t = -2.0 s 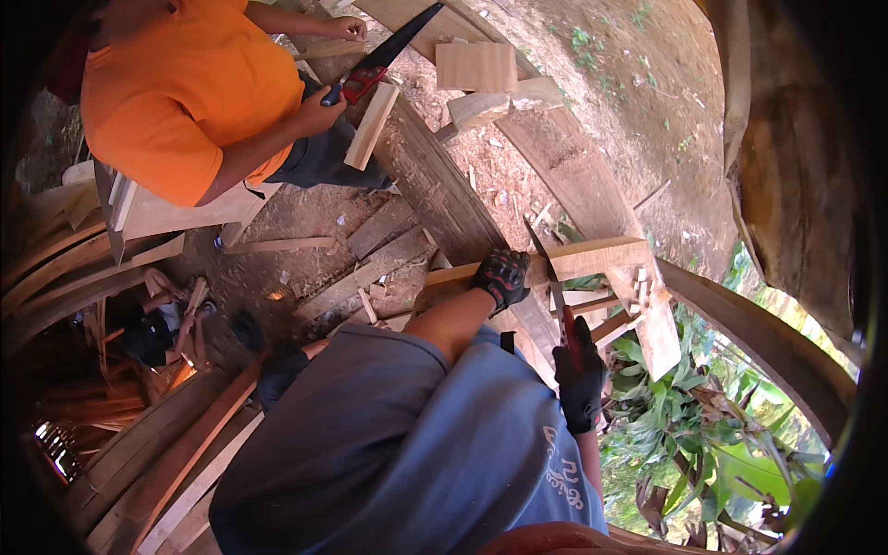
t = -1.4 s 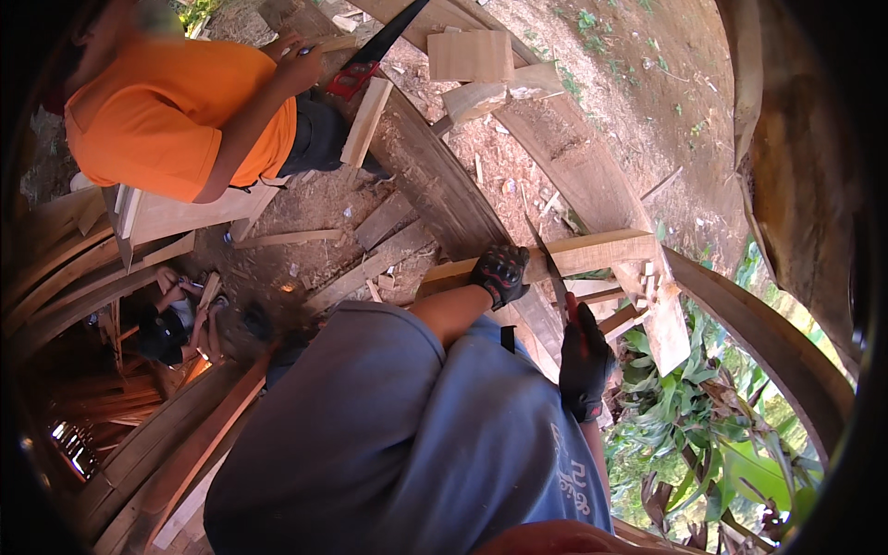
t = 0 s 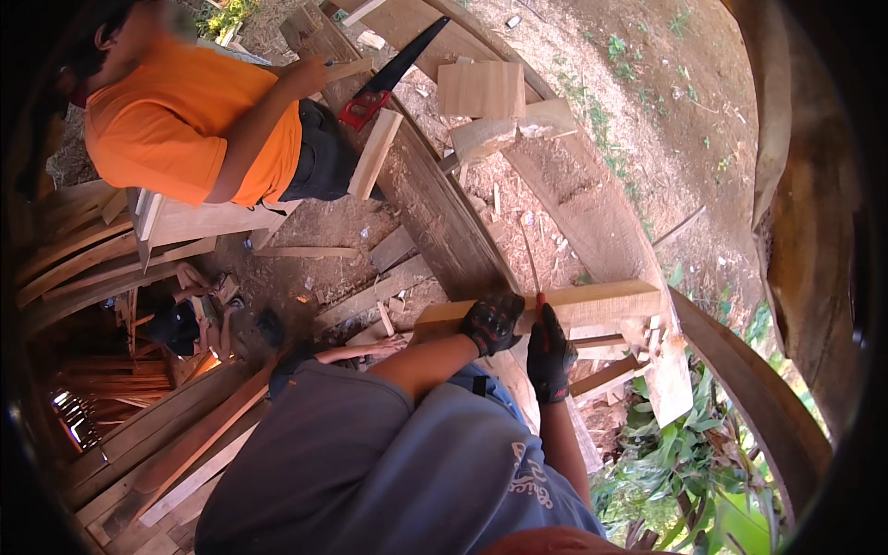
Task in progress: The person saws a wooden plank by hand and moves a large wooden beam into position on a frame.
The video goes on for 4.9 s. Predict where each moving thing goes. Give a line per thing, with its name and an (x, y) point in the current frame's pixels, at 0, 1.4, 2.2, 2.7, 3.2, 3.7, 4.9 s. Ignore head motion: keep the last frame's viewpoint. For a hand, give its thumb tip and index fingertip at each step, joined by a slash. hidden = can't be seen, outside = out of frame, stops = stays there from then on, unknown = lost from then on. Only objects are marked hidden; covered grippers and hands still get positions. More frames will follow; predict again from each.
red-handled hand saw: (537, 284) (553, 362) (545, 336) (531, 286) (538, 311) (559, 389) (542, 329)
short squared wooden beam: (544, 308) (556, 290) (550, 299) (548, 296) (543, 297) (555, 294) (552, 293)
right hand: (539, 328)/(544, 302) (559, 401)/(566, 375) (553, 370)/(556, 345) (538, 314)/(540, 289) (543, 350)/(552, 325) (569, 452)/(583, 425) (541, 363)/(553, 343)

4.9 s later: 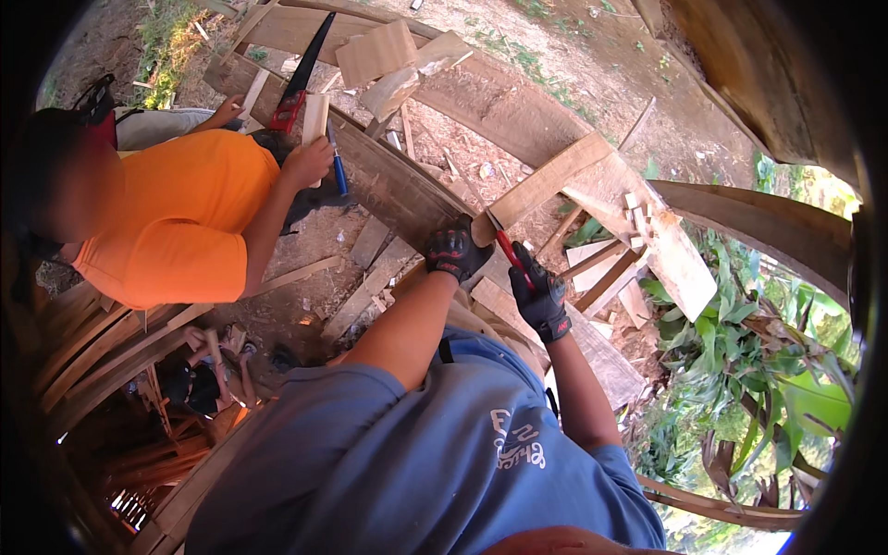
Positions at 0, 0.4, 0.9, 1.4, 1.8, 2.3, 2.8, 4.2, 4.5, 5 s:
red-handled hand saw: (499, 233) (539, 297) (506, 240) (498, 243) (489, 210) (492, 219) (518, 266) (495, 229) (518, 261) (524, 254)
right hand: (514, 270)/(517, 244) (566, 366)/(572, 335) (543, 291)/(546, 266) (529, 298)/(518, 267) (510, 227)/(510, 213) (505, 252)/(508, 227) (542, 317)/(547, 294) (521, 271)/(512, 238) (545, 307)/(539, 280) (563, 305)/(555, 278)

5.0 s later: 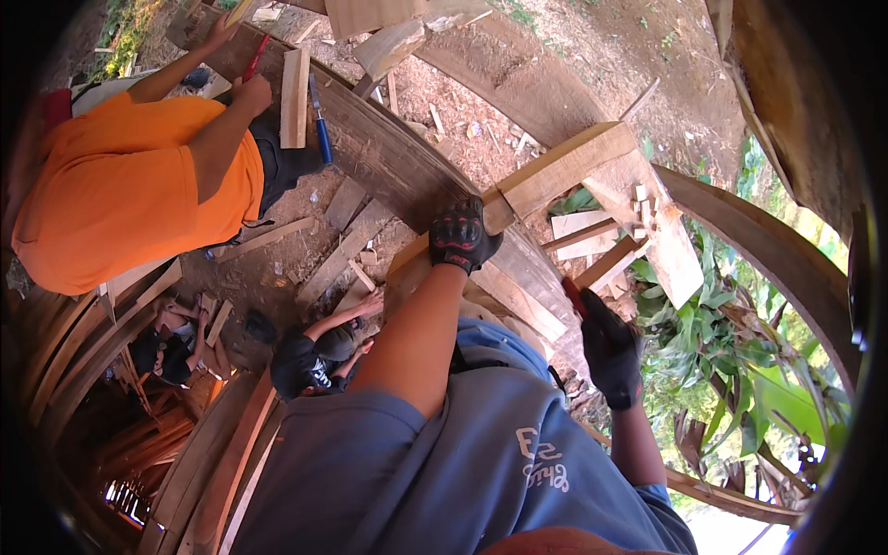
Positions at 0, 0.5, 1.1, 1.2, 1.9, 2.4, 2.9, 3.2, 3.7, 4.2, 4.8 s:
red-handled hand saw: (545, 254) (519, 215) (515, 211) (516, 209) (536, 236) (523, 219) (526, 216) (521, 209) (489, 202) (520, 263) (488, 203)
short squared wooden beam: (513, 197) (516, 224) (517, 187) (516, 187) (509, 192) (507, 193) (515, 192) (517, 186) (491, 168) (486, 175) (494, 192)
left hand: (497, 229)/(475, 207) (499, 245)/(489, 221) (500, 227)/(473, 205) (500, 227)/(473, 205) (475, 249)/(446, 222) (475, 249)/(448, 227) (480, 252)/(452, 225) (483, 239)/(456, 206) (473, 205)/(446, 180) (477, 200)/(450, 181) (486, 214)/(463, 194)
right hand: (581, 312)/(576, 284) (546, 289)/(548, 251) (537, 256)/(533, 214) (538, 257)/(534, 215) (564, 291)/(566, 256) (541, 266)/(538, 233) (543, 270)/(540, 225) (529, 258)/(531, 216) (504, 239)/(503, 201) (550, 337)/(549, 291) (516, 260)/(516, 226)

